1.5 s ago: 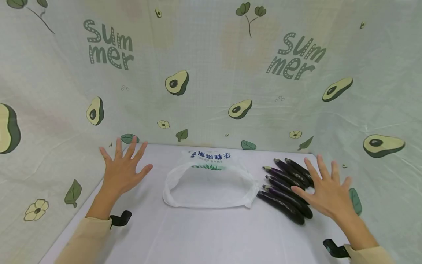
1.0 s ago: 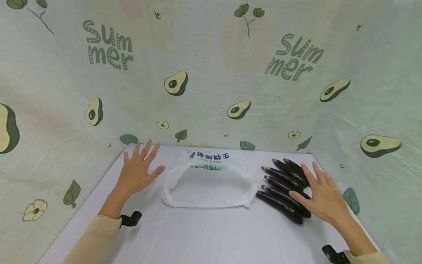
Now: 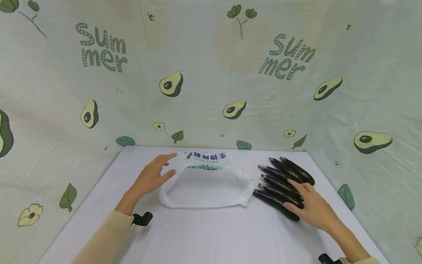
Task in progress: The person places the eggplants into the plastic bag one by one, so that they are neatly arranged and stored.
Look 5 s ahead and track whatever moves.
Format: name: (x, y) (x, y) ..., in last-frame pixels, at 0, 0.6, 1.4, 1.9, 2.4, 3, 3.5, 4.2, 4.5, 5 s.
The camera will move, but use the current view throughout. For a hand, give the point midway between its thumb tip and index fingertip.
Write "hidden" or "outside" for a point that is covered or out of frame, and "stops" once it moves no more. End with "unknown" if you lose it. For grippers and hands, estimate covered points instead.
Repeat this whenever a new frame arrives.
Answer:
long dark purple eggplant: (278, 203) (278, 203) (278, 203) (278, 203) (278, 204) (278, 202) (275, 190) (258, 188) (251, 188) (245, 184)
left hand: (175, 164) (179, 167) (178, 170) (178, 170) (179, 171) (179, 171) (180, 169) (182, 168) stops
right hand: (290, 194) (287, 202) (286, 209) (286, 211) (285, 211) (285, 210) (287, 203) (268, 200) (261, 198) (252, 192)

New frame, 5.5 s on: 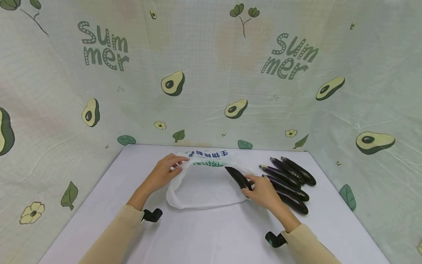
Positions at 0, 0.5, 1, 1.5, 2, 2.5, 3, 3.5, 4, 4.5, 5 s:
right hand: (246, 185) (243, 183) (244, 185) (243, 181) (242, 179) (243, 180) (265, 180) (289, 191) (295, 199) (297, 202) (296, 204)

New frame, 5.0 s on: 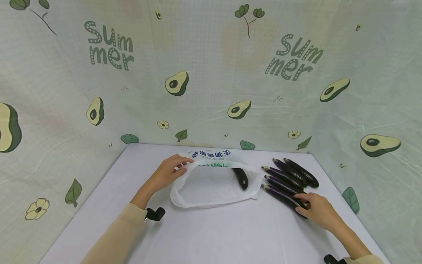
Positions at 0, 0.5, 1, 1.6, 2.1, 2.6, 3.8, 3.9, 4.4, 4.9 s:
long dark purple eggplant: (287, 198) (287, 199) (287, 199) (286, 197) (282, 194) (271, 192) (241, 178) (240, 177) (236, 177) (231, 176)
right hand: (299, 206) (300, 207) (299, 208) (297, 207) (294, 205) (280, 201) (249, 187) (248, 186) (242, 186) (238, 185)

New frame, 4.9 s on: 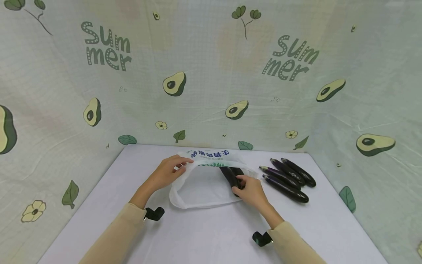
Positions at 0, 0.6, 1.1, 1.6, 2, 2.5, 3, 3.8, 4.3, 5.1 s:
right hand: (236, 185) (235, 185) (234, 185) (232, 183) (232, 181) (234, 182) (251, 184) (291, 187) (300, 193) (300, 197)

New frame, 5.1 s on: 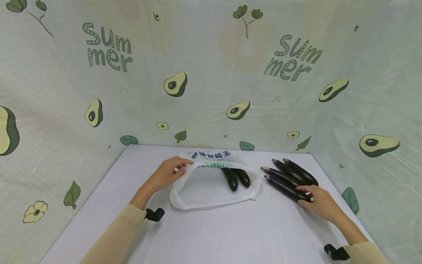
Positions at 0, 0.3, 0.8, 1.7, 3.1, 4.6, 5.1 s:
long dark purple eggplant: (288, 190) (288, 190) (286, 191) (278, 190) (229, 177) (222, 176) (220, 175)
right hand: (302, 198) (301, 199) (299, 200) (291, 202) (236, 188) (227, 184) (224, 181)

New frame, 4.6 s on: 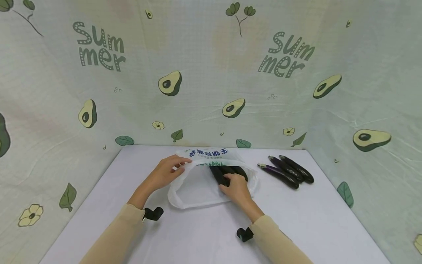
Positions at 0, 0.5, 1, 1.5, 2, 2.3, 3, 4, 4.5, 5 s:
right hand: (224, 182) (221, 179) (221, 180) (230, 182) (267, 180) (283, 178) (293, 179) (291, 181) stops

